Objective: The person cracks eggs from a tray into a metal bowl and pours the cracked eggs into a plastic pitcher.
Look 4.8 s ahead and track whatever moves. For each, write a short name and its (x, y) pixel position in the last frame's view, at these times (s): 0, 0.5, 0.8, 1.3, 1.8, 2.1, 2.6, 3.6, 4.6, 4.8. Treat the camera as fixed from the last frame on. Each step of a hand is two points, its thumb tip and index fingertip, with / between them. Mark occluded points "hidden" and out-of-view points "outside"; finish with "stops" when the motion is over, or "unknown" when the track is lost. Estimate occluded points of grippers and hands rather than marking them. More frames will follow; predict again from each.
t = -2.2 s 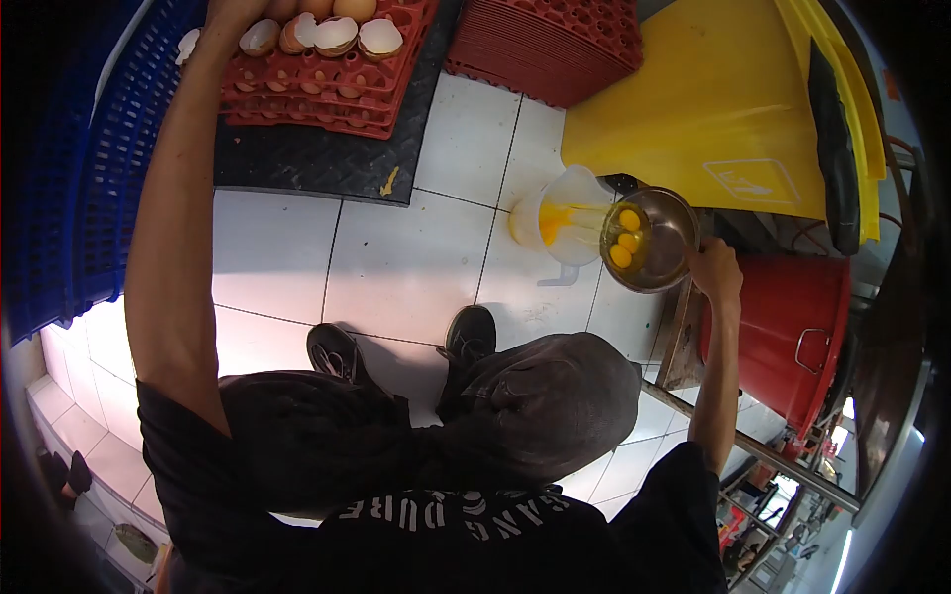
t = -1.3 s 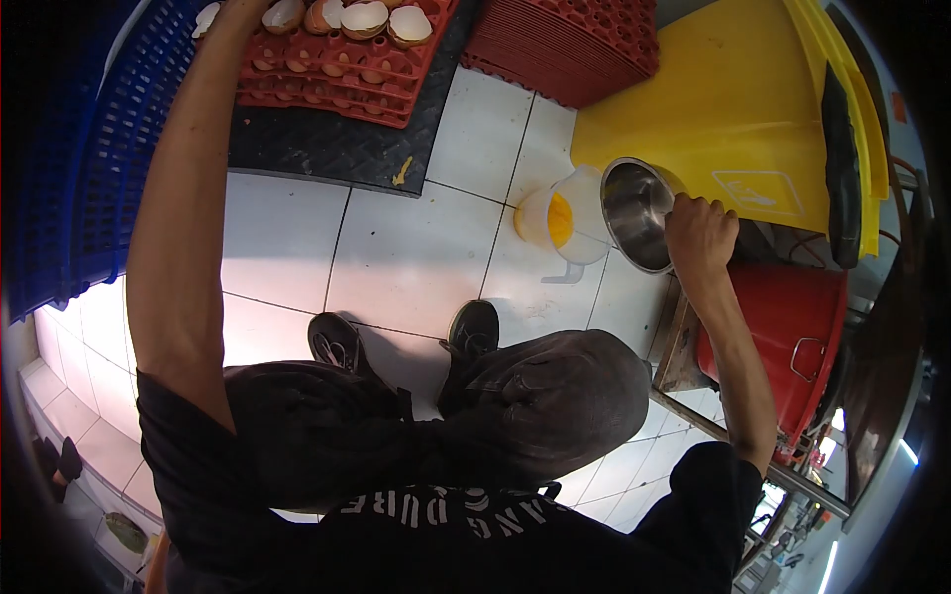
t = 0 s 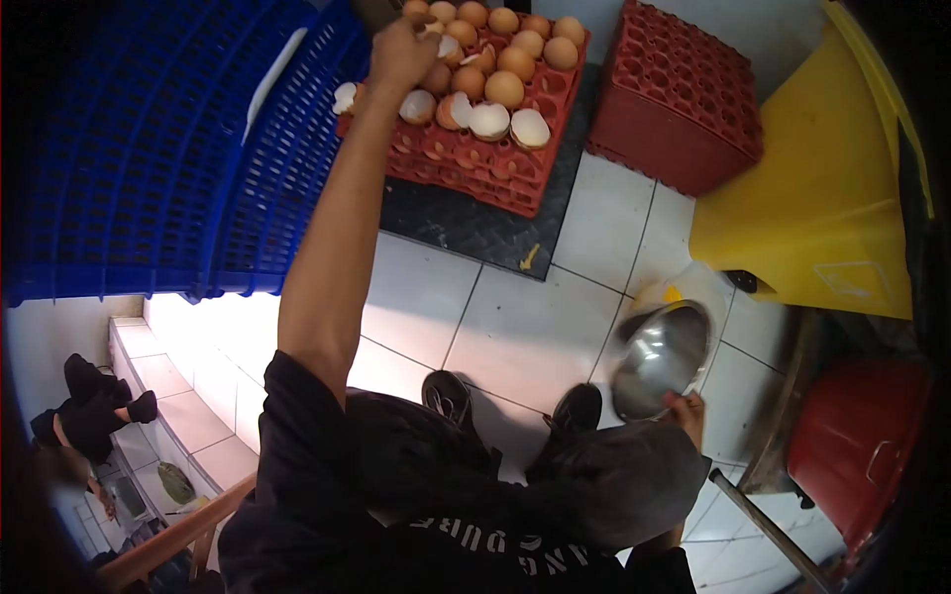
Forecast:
metal bowl: (660, 361) (588, 327) (591, 323) stops
brown egg: (676, 402) (605, 382) (603, 379) (620, 403) (602, 336) (598, 339) (608, 335) hidden hidden hidden
brown egg: (516, 64) (527, 52) (533, 44) (565, 210) (575, 338) (571, 336) (580, 326) (586, 322) (589, 319) (588, 311)
left hand: (440, 32)/(432, 17) (559, 56)/(540, 34) (529, 72)/(524, 27) (606, 30)/outside (575, 325)/(579, 316) (577, 320)/(579, 314) (585, 330)/(579, 313) (578, 336)/(574, 313) (596, 335)/(589, 297) (594, 320)/(590, 284)
right hand: (672, 392)/(668, 391) (603, 359)/(602, 367) (604, 356)/(601, 363) (632, 379)/(612, 380) (591, 347)/(614, 321) (591, 348)/(611, 322) (599, 337)/(600, 321) (608, 332)/(610, 310) (609, 336)/(606, 312) (604, 330)/(600, 307)

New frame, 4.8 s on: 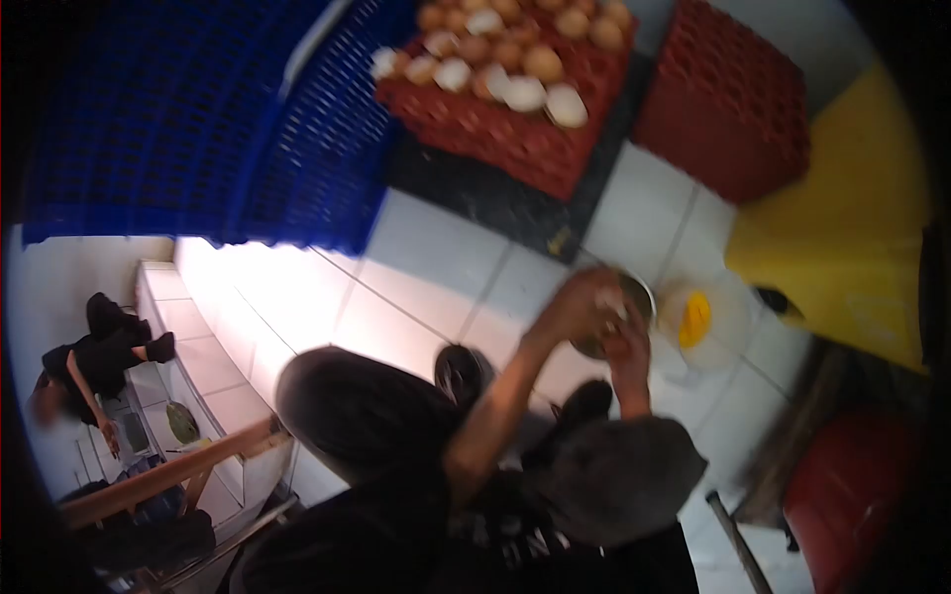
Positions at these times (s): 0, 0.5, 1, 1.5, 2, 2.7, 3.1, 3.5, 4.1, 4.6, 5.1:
brown egg: hidden (636, 339) (634, 348) (635, 354) (635, 360) (636, 363) (639, 362) (634, 363) (636, 365) (646, 330) (626, 342)
brown egg: (609, 303) (604, 311) (600, 306) (571, 246) (494, 118) (416, 40) stops
brown egg: (431, 18) (431, 18) (431, 18) (431, 18) (431, 18) (431, 18) (431, 18) (434, 19) (432, 18) (609, 255) (604, 326)
left hand: (613, 313)/(615, 275) (594, 313)/(596, 293) (598, 317)/(600, 310) (604, 331)/(608, 323) (481, 161)/(480, 147) (420, 19)/(416, 15) (421, 5)/(413, 5) (439, 9)/(421, 12) (437, 11)/(420, 9) (603, 262)/(594, 219) (600, 319)/(607, 315)
right hand: (624, 326)/(624, 302) (631, 331)/(635, 317) (630, 341)/(635, 327) (636, 344)/(636, 332) (635, 347)/(635, 336) (632, 348)/(634, 337) (635, 350)/(635, 336) (633, 346)/(632, 336) (641, 347)/(636, 336) (635, 334)/(649, 315) (619, 349)/(645, 332)

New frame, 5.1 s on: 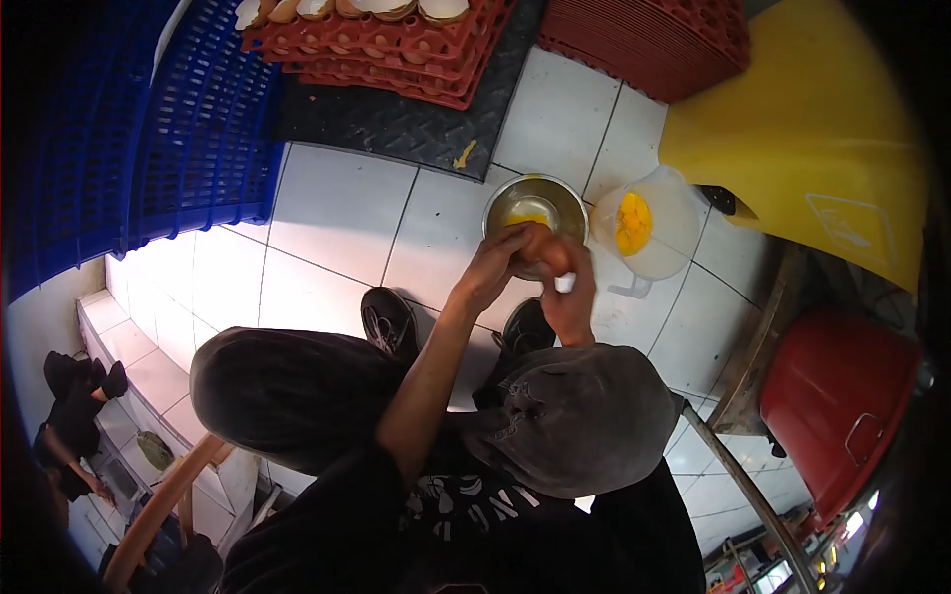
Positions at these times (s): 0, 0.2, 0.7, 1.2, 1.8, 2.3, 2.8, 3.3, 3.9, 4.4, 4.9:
brown egg: (557, 254) (576, 244) (557, 232) (541, 230) (541, 229) (540, 230) (540, 228) (537, 227) (544, 227) outside hidden
brown egg: (530, 241) (525, 235) (508, 230) (508, 228) (509, 229) (508, 231) (506, 229) (502, 232) (505, 230) (513, 234) (519, 235)
left hand: (524, 233)/(532, 227) (520, 228)/(526, 222) (522, 228)/(519, 218) (535, 242)/(527, 225) (538, 241)/(529, 231) (533, 242)/(526, 229) (527, 242)/(521, 220) (515, 242)/(511, 215) (529, 235)/(522, 205) (524, 237)/(528, 222) (529, 246)/(521, 221)
right hand: (550, 263)/(577, 240) (562, 249)/(583, 225) (574, 220)/(565, 211) (540, 245)/(545, 217) (538, 243)/(544, 217) (539, 245)/(546, 215) (542, 244)/(548, 215) (558, 241)/(557, 210) (536, 247)/(543, 201) outside outside

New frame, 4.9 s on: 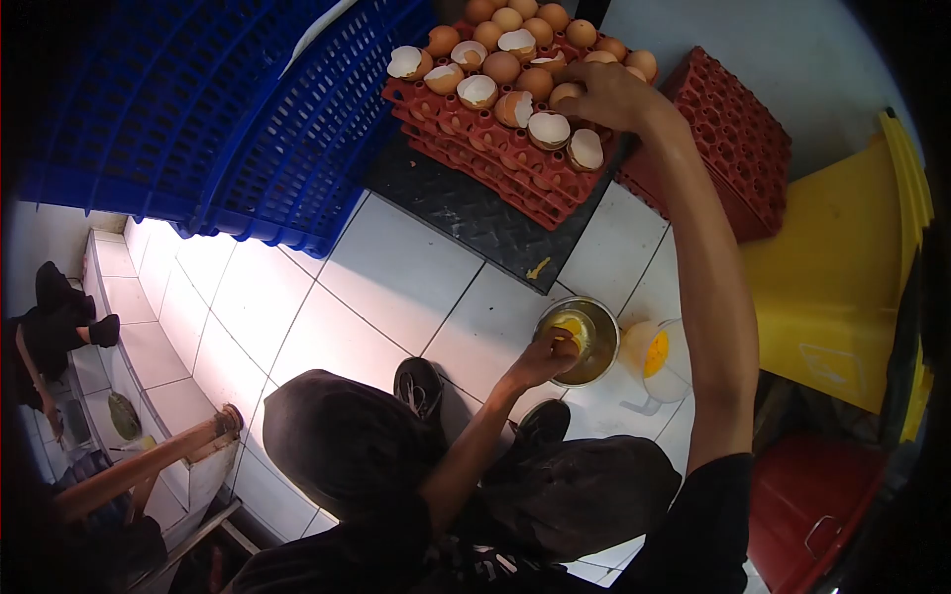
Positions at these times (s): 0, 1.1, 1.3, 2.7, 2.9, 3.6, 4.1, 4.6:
brown egg: (566, 98) (587, 358) (605, 351) (582, 343) (584, 345) (631, 141) (600, 120) (565, 99)
brown egg: (535, 83) (535, 83) (535, 83) (535, 83) (535, 83) (535, 83) (527, 79) (621, 113)
left hand: (574, 359)/(569, 335) (571, 339)/(575, 335) (570, 338)/(572, 331) (571, 354)/(567, 325) (573, 351)/(572, 337) (577, 344)/(576, 334) (568, 348)/(571, 334) (559, 337)/(568, 325)
right hand: (563, 101)/(562, 80) (586, 371)/(607, 349) (606, 361)/(618, 340) (595, 363)/(604, 341) (582, 367)/(596, 341) (614, 163)/(645, 118) (544, 88)/(521, 71) (624, 141)/(632, 94)

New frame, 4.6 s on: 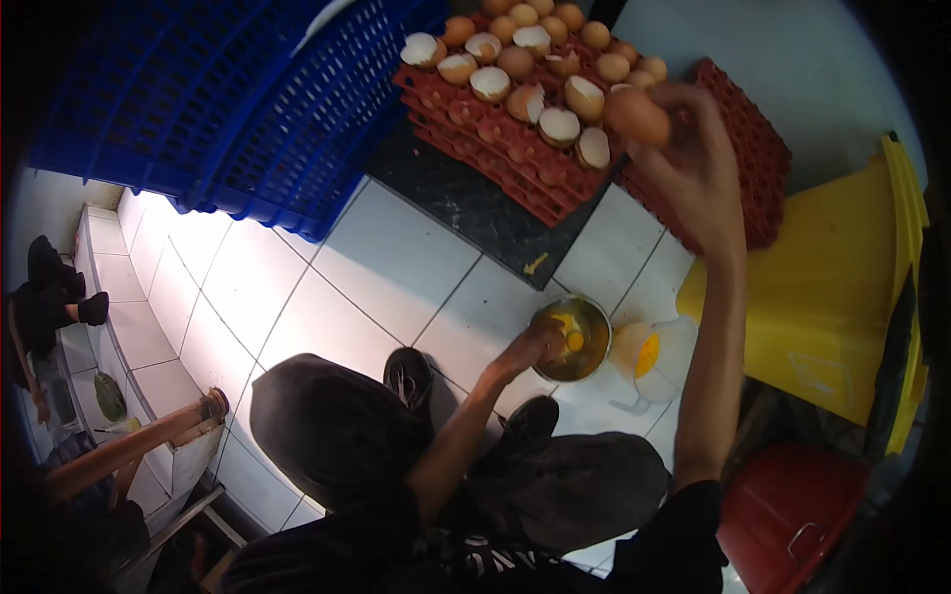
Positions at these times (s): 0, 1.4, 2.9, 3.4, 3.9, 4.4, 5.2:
brown egg: (636, 116) (577, 344) (572, 346) (572, 344) (572, 343) (581, 345) (607, 92)
left hand: (554, 333)/(563, 322) (572, 356)/(567, 334) (572, 361)/(565, 336) (561, 357)/(561, 334) (555, 349)/(556, 330) (578, 350)/(577, 337) (568, 343)/(573, 328)
right hand: (638, 143)/(649, 99) (580, 356)/(585, 334) (577, 360)/(582, 338) (578, 360)/(583, 336) (592, 358)/(594, 343) (570, 361)/(588, 346) (588, 119)/(613, 83)

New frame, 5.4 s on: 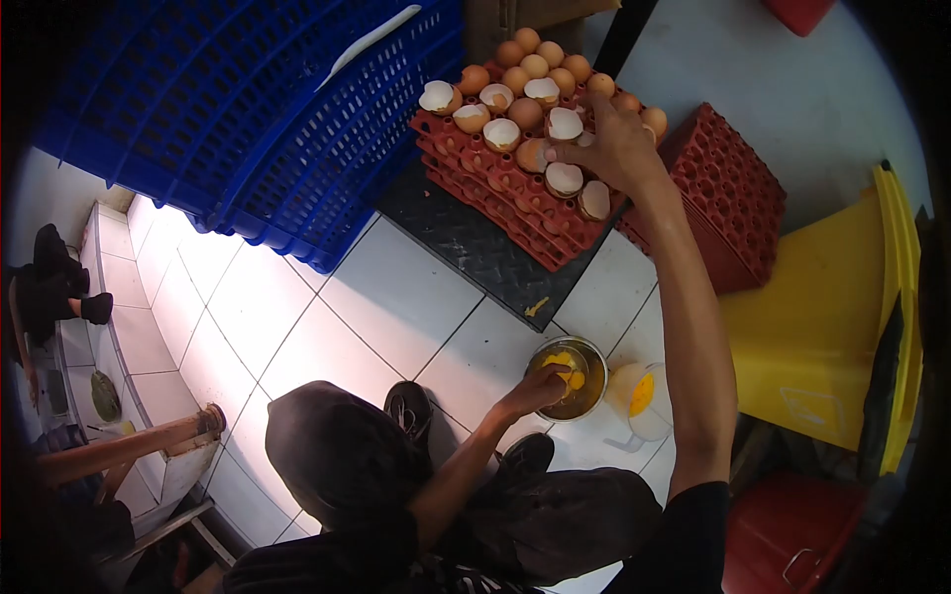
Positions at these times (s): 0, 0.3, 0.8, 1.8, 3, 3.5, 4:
brown egg: (525, 114) (518, 111) (525, 108) (588, 388) (572, 385) stops
right hand: (558, 136)/(586, 103) (528, 114)/(530, 101) (532, 107)/(541, 88) (582, 399)/(607, 381) (576, 398)/(583, 376) stops

